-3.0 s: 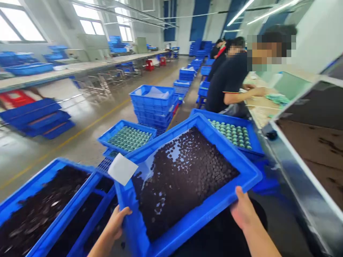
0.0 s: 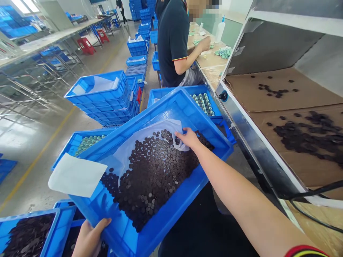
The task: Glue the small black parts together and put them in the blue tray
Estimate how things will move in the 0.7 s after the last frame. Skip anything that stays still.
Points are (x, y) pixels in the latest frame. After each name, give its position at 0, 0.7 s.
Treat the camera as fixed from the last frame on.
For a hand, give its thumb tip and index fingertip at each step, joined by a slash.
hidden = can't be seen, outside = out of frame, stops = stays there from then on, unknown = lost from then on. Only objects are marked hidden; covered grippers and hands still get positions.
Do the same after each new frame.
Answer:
white liner sheet: (147, 139) (144, 153)
pile of small black discs: (155, 173) (149, 182)
right hand: (176, 134)/(182, 131) (177, 160)/(181, 160)

